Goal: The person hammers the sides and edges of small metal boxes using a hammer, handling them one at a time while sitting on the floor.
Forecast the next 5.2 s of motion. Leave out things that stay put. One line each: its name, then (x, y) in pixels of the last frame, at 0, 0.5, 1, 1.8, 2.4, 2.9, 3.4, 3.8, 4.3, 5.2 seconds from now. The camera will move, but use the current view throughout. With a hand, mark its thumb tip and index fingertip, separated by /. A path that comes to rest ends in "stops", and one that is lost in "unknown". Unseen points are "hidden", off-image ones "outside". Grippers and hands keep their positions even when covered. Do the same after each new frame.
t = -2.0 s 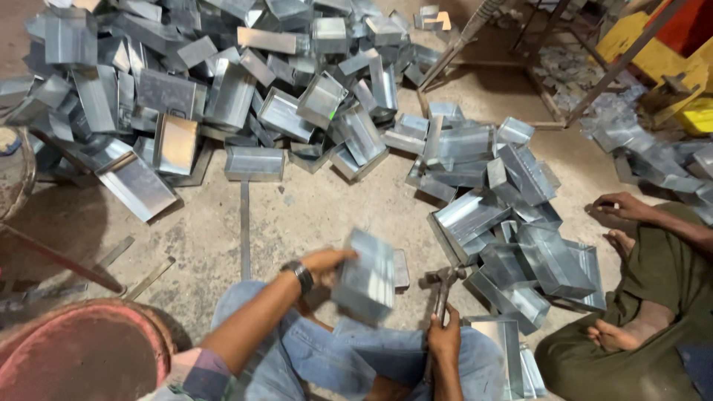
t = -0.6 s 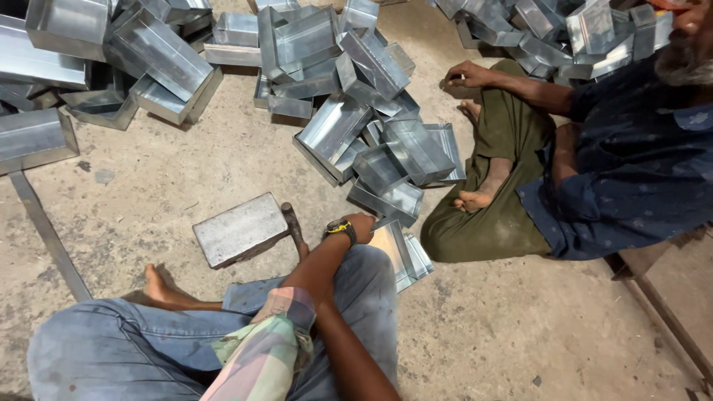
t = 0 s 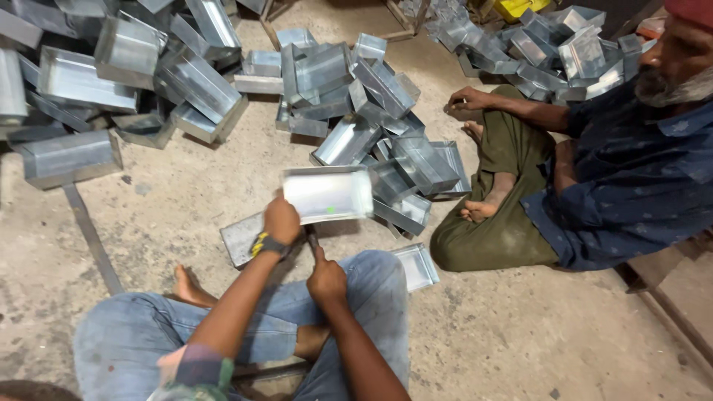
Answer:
hammer: (313, 239) (323, 248) (321, 243) (335, 217) (329, 211) (312, 219) (327, 227) (328, 221) (347, 220) (340, 215)
metal box with green sticker: (328, 194) (273, 225) (263, 222) (255, 227) (252, 229) (253, 242) (262, 239) (268, 217) (252, 214) (258, 243)
left hand: (292, 208)/(290, 203) (244, 247)/(227, 239) (236, 231)/(241, 226) (277, 218)/(243, 194) (279, 238)/(250, 198) (279, 246)/(251, 207) (259, 218)/(253, 212) (274, 236)/(248, 195) (271, 214)/(239, 184) (277, 256)/(245, 216)
right hand: (318, 270)/(319, 252) (326, 268)/(329, 252) (329, 268)/(334, 254) (333, 265)/(346, 239) (329, 264)/(341, 237) (320, 261)/(322, 231) (331, 265)/(338, 240) (331, 262)/(339, 236) (335, 268)/(346, 246) (329, 266)/(341, 245)

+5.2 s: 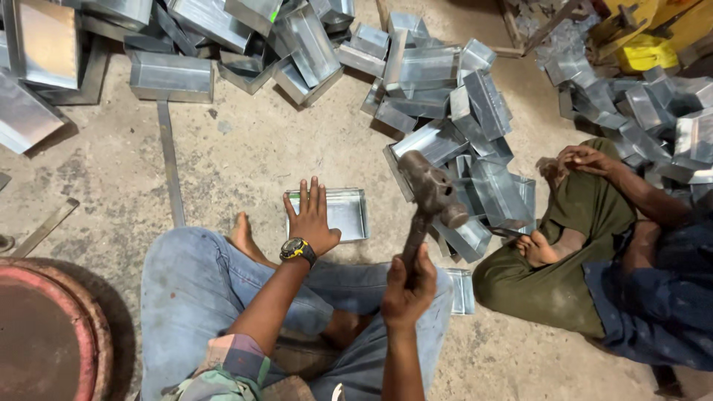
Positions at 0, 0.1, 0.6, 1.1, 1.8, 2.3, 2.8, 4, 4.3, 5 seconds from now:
hammer: (424, 217) (403, 210) (399, 215) (464, 230) (409, 218) (359, 212) (332, 217) (398, 200) (393, 210) (493, 225)
metal box with green sticker: (328, 215) (328, 217) (322, 201) (324, 201) (327, 203) (332, 201) (339, 200) (325, 204) (319, 200) (310, 205)
left hand: (334, 232)/(319, 185) (335, 231)/(318, 183) (319, 181)/(325, 176) (334, 204)/(333, 186) (327, 203)/(330, 179) (294, 211)/(284, 186) (302, 216)/(287, 189) (315, 204)/(319, 186) (293, 203)/(273, 173) (312, 207)/(316, 194)
right hand: (397, 262)/(417, 246) (384, 252)/(400, 235) (387, 254)/(402, 234) (416, 266)/(445, 254) (394, 258)/(414, 233) (359, 253)/(377, 227) (328, 261)/(344, 233) (381, 252)/(402, 222) (387, 262)/(402, 234) (436, 263)/(477, 247)

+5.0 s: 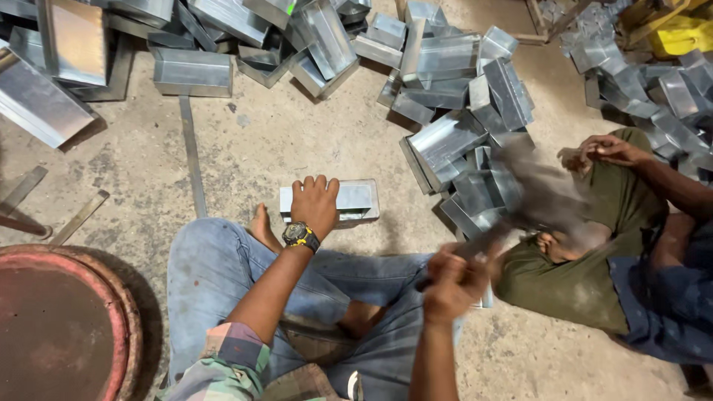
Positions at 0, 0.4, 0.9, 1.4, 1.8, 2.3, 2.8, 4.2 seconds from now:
hammer: (513, 217) (431, 217) (402, 214) (426, 217) (398, 204) (390, 201) (418, 233) (384, 226)
metal box with green sticker: (326, 202) (331, 202) (337, 200) (347, 196) (332, 187) (335, 198) (336, 204) hidden
left hand: (329, 203)/(333, 191) (333, 201)/(337, 190) (341, 199)/(344, 187) (309, 213)/(298, 196) (304, 188)/(299, 172) (327, 196)/(330, 176) (311, 206)/(304, 208) (420, 260)/(415, 256)
right hand: (455, 256)/(497, 240) (419, 265)/(435, 237) (399, 259)/(415, 236) (397, 264)/(420, 238) (390, 264)/(414, 234) (388, 252)/(402, 221) (407, 255)/(421, 239) (376, 272)/(381, 263)

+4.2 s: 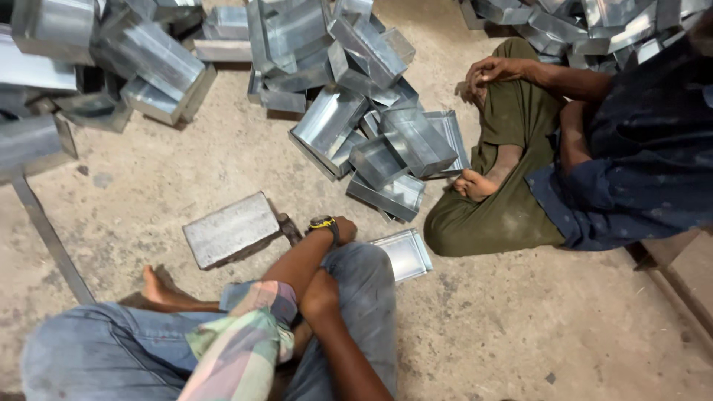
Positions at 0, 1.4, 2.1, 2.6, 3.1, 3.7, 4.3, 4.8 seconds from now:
hammer: (290, 231) (293, 243) (353, 209) (322, 214) (311, 214) (312, 206) (334, 200) (305, 219)
plain shallow metal box: (399, 256) (237, 207) (234, 204) (224, 201) (231, 230) (237, 229) (224, 199) (225, 203)
left hand: (352, 244)/(348, 240) (180, 194)/(178, 193) (243, 205)/(205, 176) (236, 204)/(201, 172) (246, 245)/(214, 203) (224, 204)/(223, 196) (240, 206)/(213, 177) (239, 215)/(222, 194)
right hand: (296, 282)/(301, 269) (307, 276)/(311, 267) (331, 280)/(348, 247) (326, 262)/(335, 238) (316, 278)/(329, 245) (320, 249)/(327, 227) (330, 271)/(344, 236) (319, 265)/(323, 240)

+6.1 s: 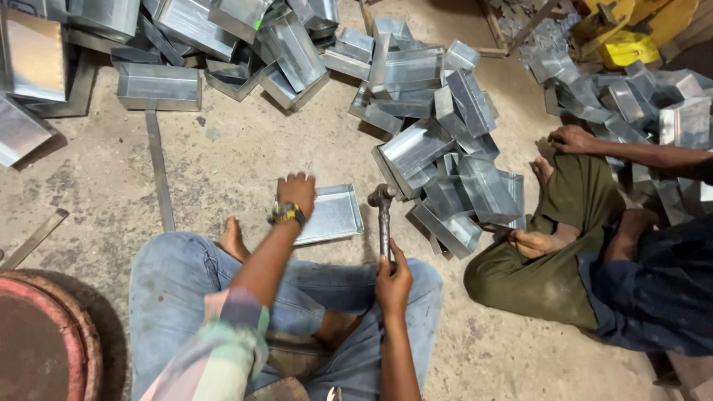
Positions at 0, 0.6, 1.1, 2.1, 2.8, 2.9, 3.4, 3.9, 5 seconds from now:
hammer: (384, 217) (446, 222) (452, 225) (357, 213) (413, 218) (410, 219) (425, 214) (375, 220) (376, 216)
plain shallow metal box: (323, 215) (315, 200) (317, 204) (332, 206) (315, 204) stops
left hand: (308, 189)/(311, 182) (326, 207)/(315, 185) (303, 214)/(275, 181) (297, 225)/(288, 204) (344, 207)/(327, 185) (346, 213)/(333, 192) (323, 218)/(313, 201) (320, 214)/(311, 197) (276, 223)/(268, 204)
right hand: (383, 262)/(391, 245) (415, 270)/(431, 249) (431, 280)/(447, 256) (356, 261)/(369, 237) (396, 260)/(409, 242) (394, 260)/(407, 241) (398, 254)/(418, 230) (375, 264)/(383, 239) (370, 262)/(383, 235)

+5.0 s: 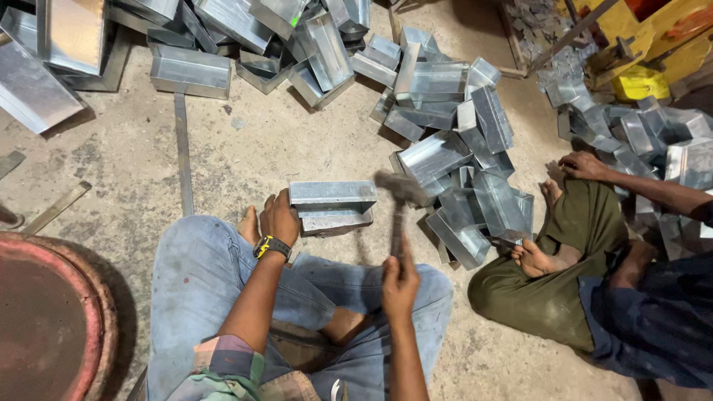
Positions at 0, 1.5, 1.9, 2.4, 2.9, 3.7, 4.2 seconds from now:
hammer: (399, 212) (346, 215) (410, 210) (481, 212) (395, 213) (406, 174) (392, 186)
plain shallow metal box: (332, 199) (350, 208) (341, 198) (346, 204) (345, 208) (363, 201) (364, 202)
left hand: (293, 212)/(287, 192) (309, 212)/(302, 198) (300, 197)/(302, 180) (339, 187)/(342, 180) (338, 190)/(341, 182) (327, 215)/(324, 196) (327, 212)/(324, 195)
right hand: (389, 255)/(404, 231) (351, 264)/(361, 240) (397, 262)/(401, 247) (446, 243)/(491, 221) (401, 234)/(418, 202) (390, 220)/(418, 186) (382, 218)/(399, 183)

